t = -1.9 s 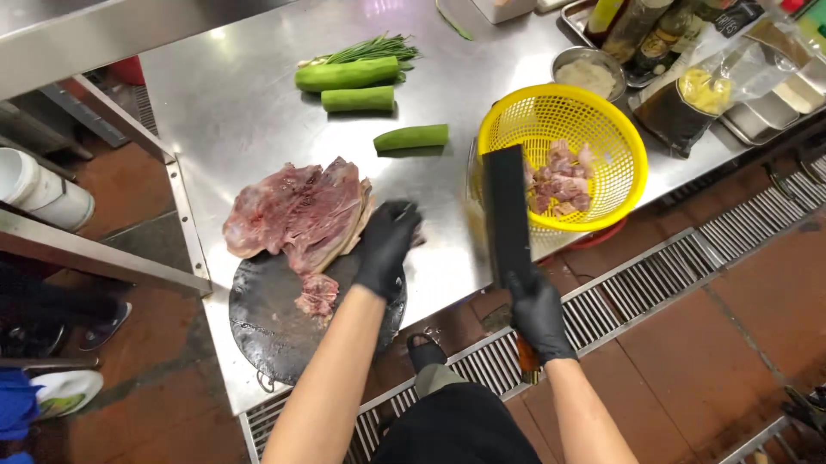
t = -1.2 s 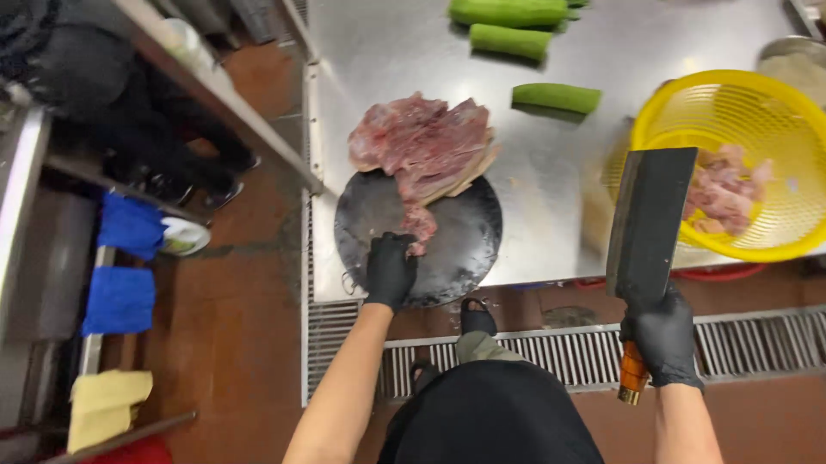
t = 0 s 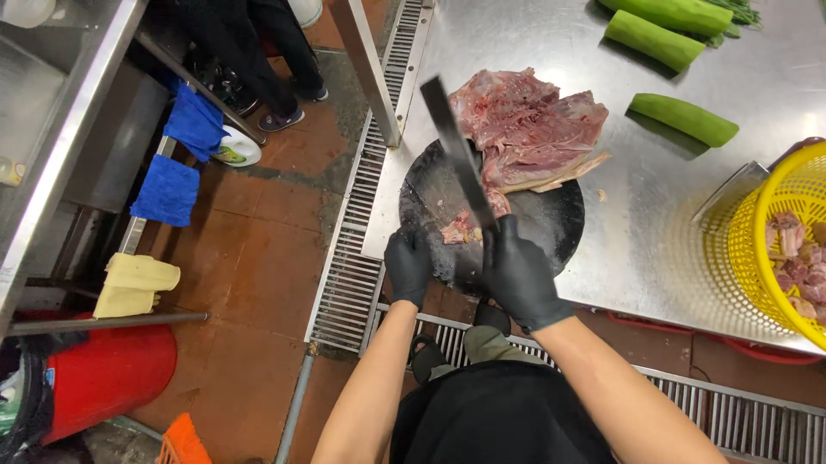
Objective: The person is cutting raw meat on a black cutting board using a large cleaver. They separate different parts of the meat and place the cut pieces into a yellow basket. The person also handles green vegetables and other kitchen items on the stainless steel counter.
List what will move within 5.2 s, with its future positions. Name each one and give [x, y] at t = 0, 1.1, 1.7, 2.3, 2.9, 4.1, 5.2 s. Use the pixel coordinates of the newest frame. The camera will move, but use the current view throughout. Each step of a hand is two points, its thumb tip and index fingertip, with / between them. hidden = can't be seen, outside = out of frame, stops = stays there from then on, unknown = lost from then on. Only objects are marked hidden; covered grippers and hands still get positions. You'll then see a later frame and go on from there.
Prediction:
large cleaver with wooden handle: [460, 157] [516, 213] [581, 203] outside [606, 228] [456, 197] [455, 106]
small pink meat chunks: [460, 231] [446, 242] [492, 217] hidden hidden hidden hidden
small meat piece with yellowish skin: [497, 204] [497, 204] [497, 204] [497, 204] [486, 194] [452, 221] [442, 221]
left hand: [416, 228]/[419, 235] [450, 243]/[442, 239] [498, 244]/[496, 222] [652, 217]/[671, 198] [492, 199]/[482, 186] [449, 218]/[445, 215] [394, 230]/[393, 234]
right hand: [484, 236]/[494, 227] [537, 277]/[550, 257] [589, 270]/[599, 262] [817, 410]/[825, 430] [603, 290]/[607, 295] [477, 255]/[491, 225] [480, 197]/[497, 193]

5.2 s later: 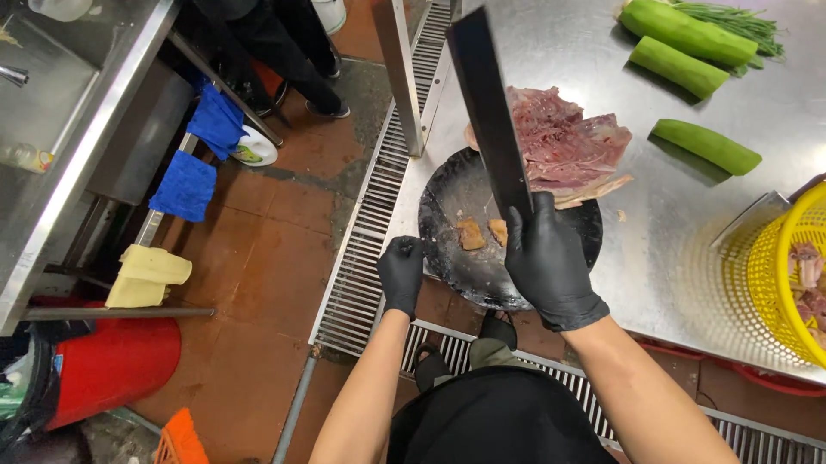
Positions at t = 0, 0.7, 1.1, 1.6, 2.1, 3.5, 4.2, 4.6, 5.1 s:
large cleaver with wooden handle: [493, 122] [478, 223] [571, 244] [623, 276] outside outside hidden hidden [588, 264]
large raw poultry carcass: [558, 144] [558, 144] [558, 144] [558, 144] [558, 144] [558, 144] [539, 147] [561, 147] [552, 212]
small meat piece with yellowish skin: [472, 233] [464, 231] [476, 230] [506, 224] [749, 276] hidden hidden hidden hidden
left hand: [416, 239]/[414, 242] [460, 238]/[456, 224] [470, 229]/[465, 218] [486, 251]/[499, 245] [717, 280]/[742, 265] outside [522, 101]/[494, 108] [543, 107]/[527, 111] [523, 240]/[487, 223]
right hand: [512, 212]/[529, 209] [488, 278]/[508, 267] [578, 305]/[593, 293] [620, 340]/[630, 335] outside outside unknown

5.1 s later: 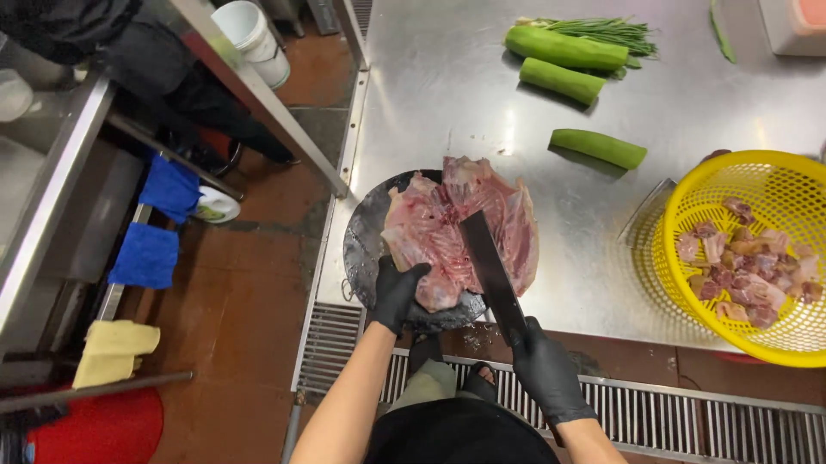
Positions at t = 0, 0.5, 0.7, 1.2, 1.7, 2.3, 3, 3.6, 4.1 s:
large cleaver with wooden handle: [492, 277] [484, 235] [464, 242] [467, 222] [461, 236] [453, 237] [483, 137] [444, 211] [447, 253]
large raw poultry carcass: [458, 232] [460, 233] [456, 235] [451, 239] [452, 240] [454, 237] [439, 238] [443, 241] [481, 236]
left hand: [428, 264]/[400, 252] [430, 267]/[401, 253] [426, 271]/[396, 254] [417, 269]/[392, 258] [413, 272]/[392, 259] [423, 264]/[389, 253] [405, 272]/[386, 266] [397, 280]/[378, 259] [394, 272]/[379, 255]
right hand: [512, 333]/[519, 331] [496, 303]/[511, 294] [470, 304]/[490, 288] [473, 297]/[490, 286] [471, 299]/[488, 289] [454, 310]/[476, 291] [475, 241]/[489, 232] [451, 249]/[466, 244] [447, 318]/[465, 309]

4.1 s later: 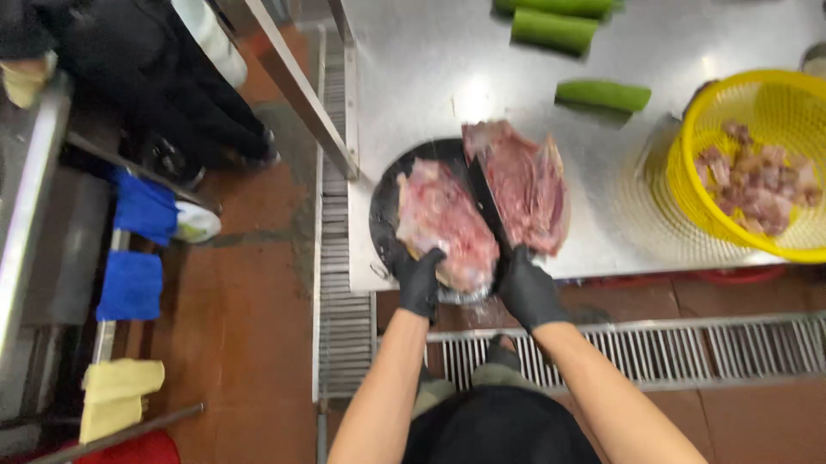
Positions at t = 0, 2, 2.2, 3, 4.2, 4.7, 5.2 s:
large cleaver with wooden handle: [489, 209] hidden [594, 238] [516, 205] [514, 198] [761, 52] [504, 191]
large raw poultry carcass: [519, 187] [524, 190] [524, 190] [541, 185] [548, 182] [548, 182] [540, 179]
raw poultry half: [443, 226] [442, 175] stops
right hand: [501, 273]/[516, 261] [462, 313]/[459, 289] [500, 305]/[505, 280] [538, 265]/[546, 256] [538, 256]/[544, 241] [686, 166]/[710, 144] [530, 258]/[537, 232]

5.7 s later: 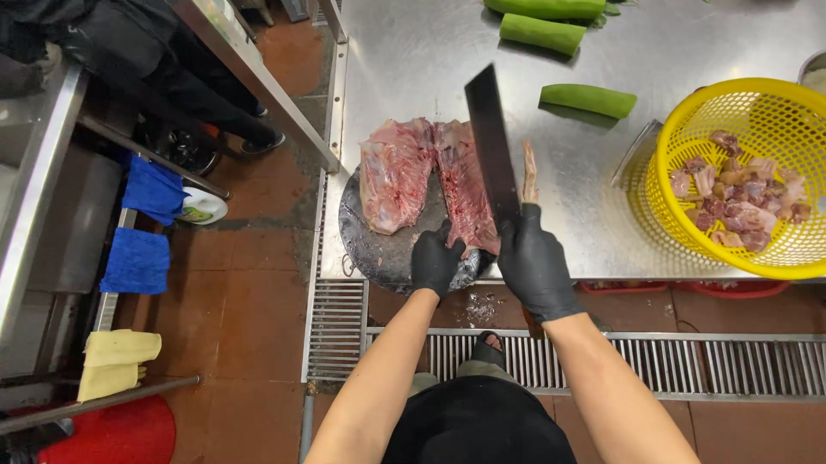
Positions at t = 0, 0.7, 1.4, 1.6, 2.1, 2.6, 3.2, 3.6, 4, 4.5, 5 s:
large cleaver with wooden handle: [493, 152] [468, 197] [452, 203] [464, 200] [464, 193] [454, 200] [471, 190] [463, 177] [491, 79] [463, 168] [476, 155]
large raw poultry carcass: [474, 189] [483, 186] [476, 196] [482, 181] [481, 180] [479, 191] [495, 181] [496, 182] [472, 176] [503, 184] [534, 199]
left hand: [461, 240]/[453, 234] [460, 242]/[446, 229] [458, 243]/[444, 230] [448, 241]/[435, 236] [442, 227]/[428, 221] [384, 192]/[342, 179] [458, 239]/[444, 222] [453, 243]/[440, 227] [449, 245]/[441, 231] [450, 242]/[439, 238] [444, 246]/[430, 236]
right hand: [503, 233]/[521, 218] [480, 249]/[496, 238] [458, 259]/[477, 239] [475, 246]/[487, 238] [485, 249]/[495, 244] [469, 265]/[483, 242] [481, 241]/[494, 237] [467, 236]/[488, 218] [479, 183]/[500, 173] [460, 202]/[480, 201] [477, 205]/[500, 192]

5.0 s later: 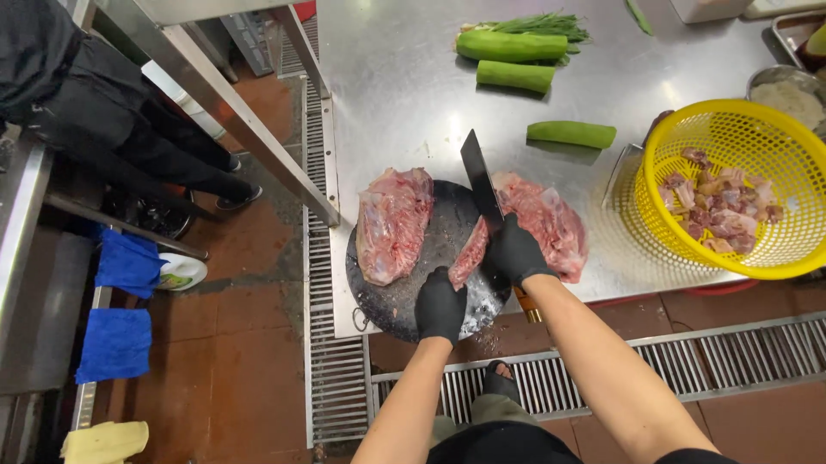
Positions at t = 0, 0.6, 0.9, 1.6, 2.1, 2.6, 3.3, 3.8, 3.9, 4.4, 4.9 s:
large cleaver with wooden handle: [483, 187] [519, 120] [478, 192] [513, 142] [485, 200] [470, 211] [460, 227] [488, 169] [489, 145] [457, 234] [484, 156]
large raw poultry carcass: [545, 223] [518, 204] [543, 211] [547, 222] stops
narrow strip of bony meat: [469, 253] [464, 241] [437, 250] [467, 265] [470, 262] [468, 257] [462, 270] [465, 267] [458, 267] [453, 272] [457, 274]
left hand: [465, 280]/[449, 271] [450, 266]/[432, 263] [434, 275]/[417, 269] [446, 290]/[434, 271] [456, 282]/[448, 265] [454, 284]/[447, 267] [454, 279]/[450, 265] [457, 281]/[449, 262] [449, 287]/[438, 268] [453, 284]/[448, 271] [433, 300]/[417, 282]
right hand: [491, 235]/[509, 219] [536, 196]/[547, 190] [502, 239]/[512, 218] [531, 232]/[544, 229] [508, 244]/[517, 233] [485, 278]/[503, 257] [476, 283]/[494, 273] [508, 237]/[523, 231] [506, 236]/[522, 230] [473, 282]/[487, 277] [495, 254]/[514, 250]

